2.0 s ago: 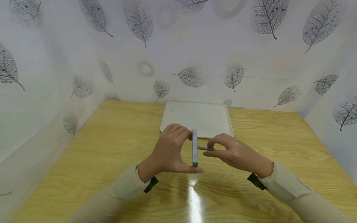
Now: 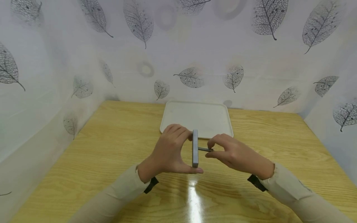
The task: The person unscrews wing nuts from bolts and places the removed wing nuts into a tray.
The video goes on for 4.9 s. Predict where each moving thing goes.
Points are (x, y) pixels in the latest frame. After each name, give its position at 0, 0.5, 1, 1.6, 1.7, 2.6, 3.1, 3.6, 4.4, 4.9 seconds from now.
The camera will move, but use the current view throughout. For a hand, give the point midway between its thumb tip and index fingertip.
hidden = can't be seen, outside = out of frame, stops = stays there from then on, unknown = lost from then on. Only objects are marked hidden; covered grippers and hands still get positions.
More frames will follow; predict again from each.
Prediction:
small metal wing nut: (211, 150) (211, 149) (216, 135) (217, 115) (216, 113) (214, 109) (214, 112) (212, 115) stops
right hand: (209, 158) (210, 153) (214, 137) (216, 117) (216, 114) (213, 111) stops

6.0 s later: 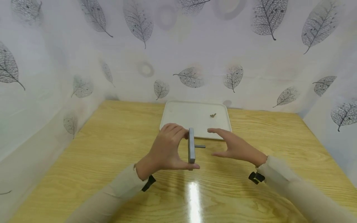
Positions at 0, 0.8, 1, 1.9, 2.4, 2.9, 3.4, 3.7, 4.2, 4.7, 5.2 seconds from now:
gray metal plate with holes and bolt: (191, 146) (193, 143) (193, 144) (191, 143) (191, 141) (192, 140) (187, 138) (187, 137) (202, 140) (235, 136) (253, 131)
left hand: (194, 154) (195, 151) (195, 150) (193, 147) (192, 144) (189, 142) (185, 139) (185, 137) (198, 142) (229, 139) (247, 134)
right hand: (210, 142) (190, 153) (190, 154) (197, 147) (196, 142) (195, 140) (192, 136) (194, 130) (209, 133) (239, 130) (254, 125)

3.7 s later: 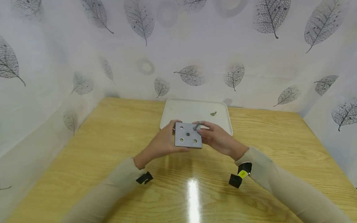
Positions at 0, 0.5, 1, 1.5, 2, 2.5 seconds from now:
gray metal plate with holes and bolt: (188, 135) (203, 138) (235, 135) (253, 130) (252, 132) (251, 133)
left hand: (185, 136) (199, 140) (229, 137) (248, 133) (246, 137) unknown
right hand: (195, 128) (210, 131) (239, 128) (255, 124) (256, 126) unknown

